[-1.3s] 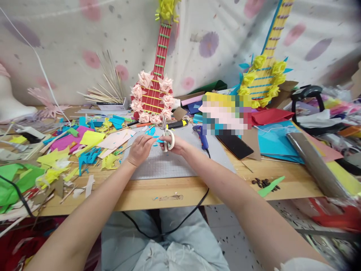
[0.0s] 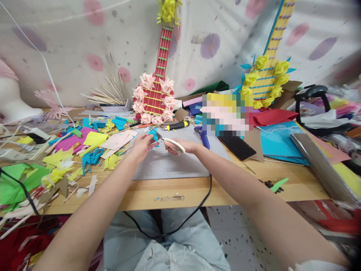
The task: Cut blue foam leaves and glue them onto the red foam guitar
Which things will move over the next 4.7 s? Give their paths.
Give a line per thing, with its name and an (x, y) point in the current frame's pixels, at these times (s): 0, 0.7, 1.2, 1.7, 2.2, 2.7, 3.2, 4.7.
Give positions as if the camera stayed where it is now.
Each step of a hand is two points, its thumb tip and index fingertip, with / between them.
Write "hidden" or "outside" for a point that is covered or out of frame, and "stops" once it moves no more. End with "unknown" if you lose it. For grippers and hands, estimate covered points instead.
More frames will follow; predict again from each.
white-handled scissors: (166, 141) (164, 139) (166, 141) (167, 142) (168, 137) (161, 129) (157, 140) (163, 141)
small blue foam leaf: (155, 136) (155, 137) (153, 137) (153, 139) (155, 141) (155, 145) (148, 137) (152, 139)
left hand: (154, 135)/(153, 137) (154, 136)/(152, 138) (152, 137)/(151, 139) (153, 139)/(151, 140) (157, 141)/(154, 142) (157, 144)/(154, 146) (146, 135)/(144, 137) (150, 138)/(149, 139)
right hand: (162, 143)/(167, 150) (161, 144)/(168, 148) (163, 147)/(171, 148) (165, 148)/(172, 150) (164, 143)/(168, 147) (154, 139)/(160, 134) (151, 140)/(157, 148) (160, 146)/(168, 150)

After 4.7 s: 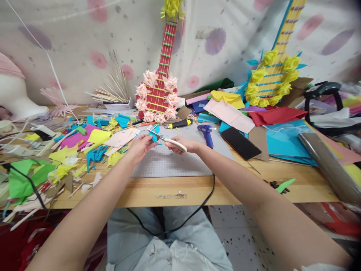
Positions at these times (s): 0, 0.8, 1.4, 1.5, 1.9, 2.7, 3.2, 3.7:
white-handled scissors: (166, 139) (167, 129) (166, 138) (167, 139) (168, 141) (169, 141) (170, 140) (171, 136)
right hand: (163, 144)/(171, 148) (156, 137)/(161, 136) (160, 144)/(167, 145) (163, 146)/(169, 148) (164, 146)/(170, 150) (165, 147)/(172, 148) (167, 149)/(175, 147) (166, 143)/(174, 146)

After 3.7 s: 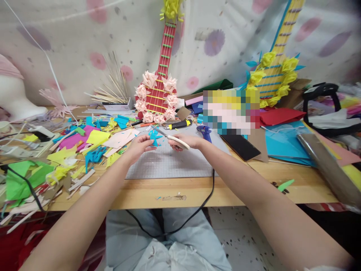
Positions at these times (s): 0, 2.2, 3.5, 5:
white-handled scissors: (170, 137) (181, 130) (171, 135) (169, 141)
small blue foam leaf: hidden (155, 132) (163, 138) (160, 138)
left hand: (157, 140)/(153, 142) (153, 137)/(153, 135) (158, 134)/(155, 125) (160, 136)/(159, 137)
right hand: (166, 144)/(173, 147) (173, 137)/(179, 137) (163, 140)/(168, 137) (168, 147)/(174, 150)

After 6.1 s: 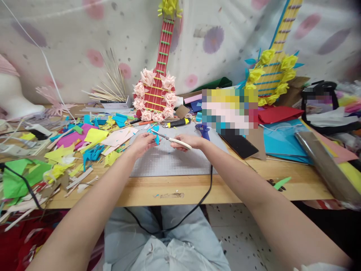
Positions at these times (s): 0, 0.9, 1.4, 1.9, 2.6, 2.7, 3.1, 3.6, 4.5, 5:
white-handled scissors: (170, 139) (169, 139) (169, 139) (161, 128) (158, 130) (158, 130) (158, 127) (159, 125) (162, 139) (162, 138)
small blue foam leaf: (157, 139) (157, 139) (157, 141) (156, 145) (155, 147) (155, 147) (153, 146) (154, 143) (153, 136) (154, 136)
left hand: (158, 136)/(157, 137) (159, 137)/(158, 137) (159, 138)/(155, 138) (159, 143)/(155, 143) (157, 144)/(154, 145) (157, 145)/(154, 146) (155, 145)/(154, 146) (154, 139)/(155, 143) (152, 134)/(150, 134) (153, 134)/(153, 135)
right hand: (169, 146)/(178, 148) (167, 147)/(175, 147) (167, 147)/(176, 149) (154, 141)/(161, 136) (153, 143)/(159, 137) (154, 143)/(158, 136) (152, 138)/(158, 135) (151, 136)/(157, 132) (159, 145)/(167, 151) (158, 142)/(164, 148)

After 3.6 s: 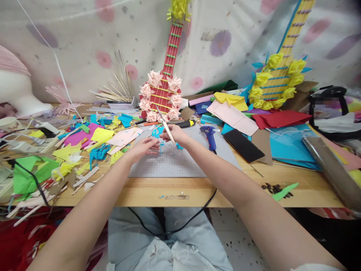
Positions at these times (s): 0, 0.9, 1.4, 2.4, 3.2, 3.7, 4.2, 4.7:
white-handled scissors: (165, 126) (168, 140) (168, 138) (172, 141) (163, 129) (156, 133) (156, 133) (175, 124)
small blue foam leaf: (160, 144) (159, 136) (160, 137) (159, 142) (157, 147) (151, 150) (149, 149) (172, 148)
left hand: (160, 140)/(160, 143) (158, 135)/(156, 134) (159, 135)/(159, 135) (160, 139)/(159, 140) (160, 145)/(157, 146) (154, 147)/(150, 148) (151, 147)/(147, 147) (173, 146)/(171, 146)
right hand: (157, 137)/(163, 132) (165, 146)/(173, 152) (165, 143)/(170, 149) (170, 151)/(179, 149) (156, 141)/(162, 136) (152, 145)/(156, 139) (151, 144)/(156, 138) (166, 133)/(171, 130)

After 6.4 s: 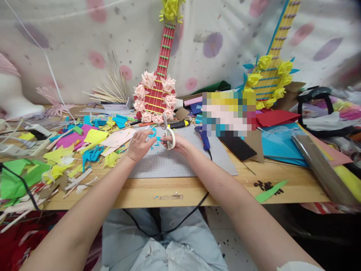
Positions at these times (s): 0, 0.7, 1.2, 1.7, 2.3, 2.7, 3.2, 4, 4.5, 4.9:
white-handled scissors: (168, 131) (165, 136) (167, 143) (167, 142) (168, 142) (168, 142) (168, 143) (157, 131) (158, 131) (159, 127)
small blue foam leaf: (158, 139) (157, 141) (156, 139) (156, 139) (155, 140) (154, 141) (154, 143) (150, 146) stops
left hand: (155, 141)/(155, 140) (157, 140)/(155, 141) (156, 139)/(154, 140) (155, 138)/(153, 140) (154, 139)/(154, 139) (154, 140)/(154, 139) (153, 141)/(154, 141) (153, 146)/(150, 146) (149, 145)/(147, 145) (151, 141)/(152, 143)
right hand: (159, 140)/(163, 138) (156, 139)/(164, 144) (164, 148)/(170, 153) (164, 148)/(170, 151) (163, 146)/(170, 151) (165, 148)/(173, 150) (167, 151)/(174, 150) (149, 140)/(155, 136) (148, 138)/(155, 135) (149, 135)/(156, 132)

